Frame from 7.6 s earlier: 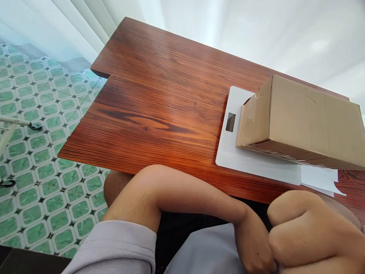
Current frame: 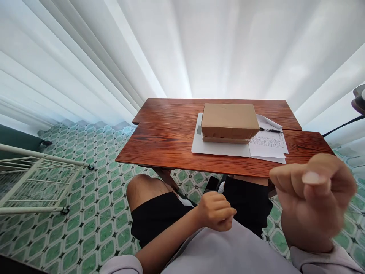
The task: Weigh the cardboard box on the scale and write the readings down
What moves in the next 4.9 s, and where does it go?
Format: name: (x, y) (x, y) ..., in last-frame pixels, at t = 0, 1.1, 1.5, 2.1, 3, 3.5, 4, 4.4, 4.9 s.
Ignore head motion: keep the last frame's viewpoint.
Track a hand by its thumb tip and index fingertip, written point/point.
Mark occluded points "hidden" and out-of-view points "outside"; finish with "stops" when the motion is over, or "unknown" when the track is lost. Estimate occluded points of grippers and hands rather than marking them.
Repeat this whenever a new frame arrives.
brown cardboard box: (229, 122) (229, 122) (229, 122) (229, 122) (230, 122) (230, 122) (225, 120) (198, 116) (158, 125)
left hand: (230, 214)/(235, 213) (206, 127)/(200, 118) (207, 124)/(201, 118) (206, 125)/(200, 119) (205, 129)/(199, 119) (209, 130)/(200, 120) (201, 126)/(193, 118) (171, 128)/(163, 117) (132, 139)/(124, 131)
right hand: (302, 179)/(294, 185) (268, 128)/(265, 130) (269, 128)/(267, 132) (272, 132)/(271, 132) (259, 128)/(260, 120) (253, 128)/(259, 122) (247, 124)/(255, 116) (213, 123)/(226, 109) (173, 131)/(178, 120)

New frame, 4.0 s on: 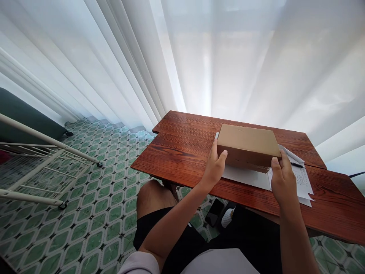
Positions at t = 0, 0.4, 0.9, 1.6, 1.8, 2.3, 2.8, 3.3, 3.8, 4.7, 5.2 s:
brown cardboard box: (248, 147) (222, 139) (183, 140) (182, 146) stops
black pen: (296, 164) (296, 164) (296, 164) (296, 164) (296, 164) (296, 164) (296, 164) (296, 164) (296, 164) (296, 164) (286, 161)
left hand: (224, 150)/(215, 138) (197, 147)/(189, 134) (158, 151)/(150, 141) (158, 156)/(149, 149) (159, 157)/(149, 149) (158, 159)/(147, 149) (201, 178)/(208, 171) (239, 189)/(246, 188) (246, 196)/(250, 195) (304, 214)/(313, 207) (301, 213)/(312, 206)
right hand: (274, 157)/(280, 149) (240, 150)/(252, 137) (197, 150)/(202, 139) (192, 157)/(199, 144) (192, 159)/(198, 145) (196, 159)/(202, 144) (236, 171)/(228, 175) (266, 189)/(258, 197) (270, 193)/(264, 203) (297, 168)/(295, 162) (296, 166)/(299, 167)

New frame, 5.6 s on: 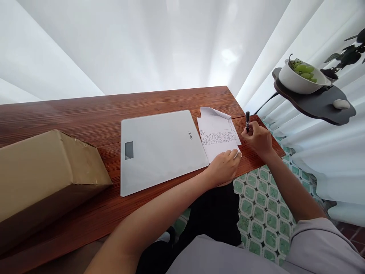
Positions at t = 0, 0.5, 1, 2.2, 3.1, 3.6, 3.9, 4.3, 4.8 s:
black pen: (248, 123) (260, 136) (255, 136) (254, 136) (255, 136) (256, 135) (258, 138) (232, 127) (219, 126)
right hand: (246, 129)/(248, 129) (243, 130)/(242, 135) (237, 133)/(241, 140) (237, 133)/(240, 140) (237, 133)/(240, 140) (239, 131)/(242, 139) (241, 128)/(242, 133) (230, 125)/(230, 121) (228, 126)/(226, 123)

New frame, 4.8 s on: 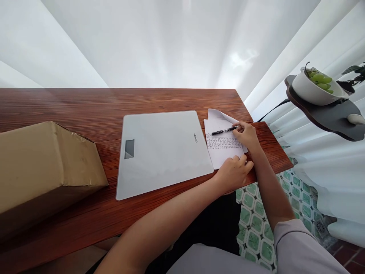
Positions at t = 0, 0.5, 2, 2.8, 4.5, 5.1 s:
brown cardboard box: (41, 173) (41, 173) (41, 173) (4, 192) (153, 122) (177, 129)
right hand: (235, 131)/(232, 128) (245, 119)/(238, 128) (233, 136)/(229, 146) (22, 192)/(74, 149) (203, 127)/(194, 112) (220, 129)/(210, 120)

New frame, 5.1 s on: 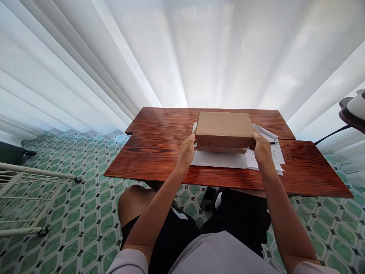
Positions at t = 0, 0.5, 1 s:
left hand: (194, 134)/(200, 131) (194, 137)/(199, 131) (195, 143)/(196, 133)

